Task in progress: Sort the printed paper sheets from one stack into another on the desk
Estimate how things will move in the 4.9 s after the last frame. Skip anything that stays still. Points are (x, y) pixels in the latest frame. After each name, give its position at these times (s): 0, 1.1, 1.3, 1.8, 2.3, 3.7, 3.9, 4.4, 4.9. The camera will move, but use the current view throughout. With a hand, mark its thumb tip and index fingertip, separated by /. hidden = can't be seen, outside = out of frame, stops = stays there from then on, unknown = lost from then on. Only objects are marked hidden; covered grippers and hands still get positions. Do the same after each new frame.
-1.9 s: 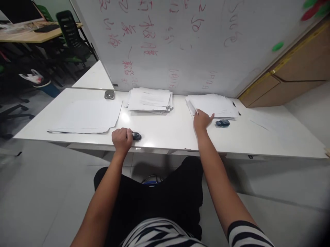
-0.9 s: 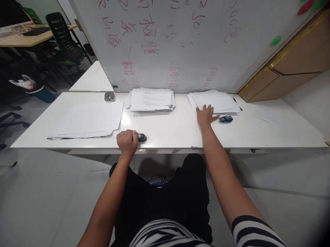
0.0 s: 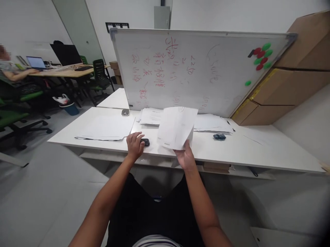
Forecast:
white paper sheets with small mark: (177, 128) (176, 141) (176, 142) (173, 160) (163, 165) (162, 165) (162, 165) (160, 163) (171, 156)
left hand: (143, 143)/(144, 137) (161, 144)/(160, 140) (160, 146)/(161, 140) (141, 140)/(140, 144) (140, 140)/(139, 145) (151, 135)/(146, 129) (152, 134)/(148, 130) (135, 129)/(140, 128) (143, 147)/(139, 142)
right hand: (188, 140)/(181, 133) (183, 144)/(186, 140) (185, 149)/(188, 145) (182, 165)/(183, 160) (173, 167)/(174, 161) (172, 167)/(170, 165) (170, 168)/(170, 165) (167, 168)/(166, 167) (178, 160)/(179, 160)

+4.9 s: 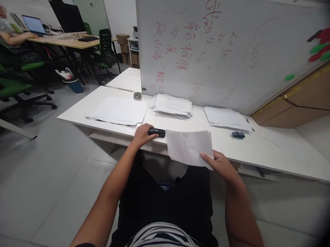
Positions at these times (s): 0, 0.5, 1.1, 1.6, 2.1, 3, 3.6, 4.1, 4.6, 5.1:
white paper sheets with small mark: (190, 148) (194, 136) (174, 103) stops
right hand: (201, 153)/(199, 152) (206, 141)/(205, 140) (198, 111)/(205, 103) (213, 118)/(214, 116) (214, 119)/(211, 118) (212, 119)/(211, 119) (214, 119)/(210, 119) (214, 121)/(213, 115) (219, 121)/(224, 112) (210, 120)/(212, 116)

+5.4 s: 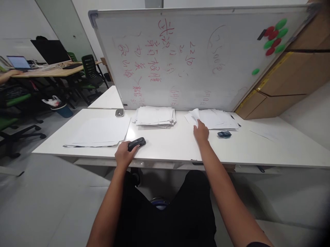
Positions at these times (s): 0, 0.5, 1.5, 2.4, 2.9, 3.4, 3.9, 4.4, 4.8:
black stapler: (135, 144) (135, 144) (132, 146) (134, 145) (134, 144) (130, 149) (112, 167) stops
white paper sheets with faint diagram: (214, 119) (214, 118) (212, 118) (210, 119) (209, 119) (183, 126) (159, 156) (171, 144) (170, 147)
left hand: (137, 145)/(131, 143) (138, 145)/(132, 143) (137, 146)/(132, 143) (138, 145)/(132, 142) (137, 145)/(132, 142) (138, 147)/(128, 137) (139, 160)/(142, 154) (147, 149)/(145, 144) (153, 152)/(153, 146)
right hand: (195, 126)/(198, 120) (197, 126)/(198, 121) (199, 128)/(198, 119) (198, 126)/(197, 126) (198, 126)/(198, 125) (192, 129)/(191, 127) (185, 157)/(178, 152) (189, 146)/(190, 141) (181, 147)/(183, 143)

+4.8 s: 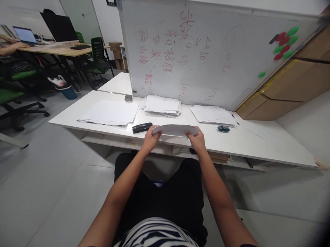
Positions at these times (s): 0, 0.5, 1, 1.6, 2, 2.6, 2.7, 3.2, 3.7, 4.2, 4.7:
white paper sheets with faint diagram: (175, 131) (172, 144) (175, 149) (166, 144) (163, 144) stops
left hand: (161, 132)/(160, 129) (159, 140)/(160, 140) (147, 129)/(143, 125) (146, 131)/(144, 127) (146, 131)/(145, 127) (143, 126)/(145, 123) (139, 123)/(145, 123) (137, 123)/(144, 121) (137, 122)/(144, 122) (156, 113)/(155, 117) (161, 117)/(158, 121)
right hand: (186, 132)/(187, 130) (188, 145)/(186, 142) (188, 148)/(188, 147) (179, 143)/(178, 142) (176, 141)/(175, 141) (176, 142)/(175, 141) (176, 142)/(175, 141) (175, 142)/(174, 141) (174, 142)/(173, 140) (176, 137)/(175, 138) (176, 138)/(175, 136)

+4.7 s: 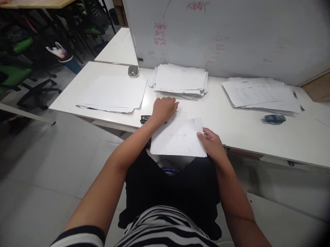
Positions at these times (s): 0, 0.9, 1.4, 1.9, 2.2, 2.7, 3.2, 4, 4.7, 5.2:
white paper sheets with faint diagram: (178, 137) (177, 135) (175, 134) (175, 133) (176, 133) (177, 131) (175, 131) (178, 80) stops
paper sheets with dense printed text: (260, 93) (260, 93) (260, 93) (260, 93) (260, 93) (260, 93) (260, 93) (260, 93) (272, 91) (276, 92)
left hand: (177, 101)/(172, 106) (180, 108)/(175, 110) (181, 109)/(175, 109) (180, 108)/(174, 109) (180, 108)/(173, 109) (177, 104)/(172, 108) (158, 98)/(160, 106) (149, 111)/(150, 116) stops
right hand: (198, 133)/(195, 128) (196, 132)/(193, 129) (195, 131)/(193, 131) (192, 132)/(194, 130) (191, 132)/(194, 130) (190, 131)/(194, 130) (191, 131)/(193, 130) (197, 75)/(207, 67) (246, 91)/(250, 88) (262, 89)/(274, 79)

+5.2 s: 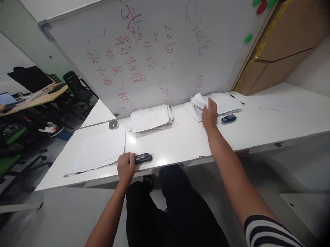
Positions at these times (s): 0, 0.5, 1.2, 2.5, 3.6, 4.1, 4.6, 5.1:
black stapler: (140, 158) (141, 159) (141, 158) (140, 161) (132, 172) (132, 172) (132, 172) (140, 163)
paper sheets with dense printed text: (217, 104) (214, 105) (215, 105) (185, 131) (170, 167) (171, 149) (180, 165) (191, 155)
left hand: (132, 155)/(136, 156) (132, 155)/(136, 156) (132, 155)/(136, 156) (131, 156)/(134, 158) (145, 178)/(146, 168) (156, 159)/(154, 155) (150, 165)/(144, 155) (144, 158)/(143, 154)
right hand: (206, 107)/(209, 98) (201, 111)/(201, 110) (195, 113)/(200, 110) (199, 131)/(191, 127) (194, 161)/(194, 149) (183, 150)/(184, 143) (192, 165)/(191, 160) (202, 164)/(202, 162)

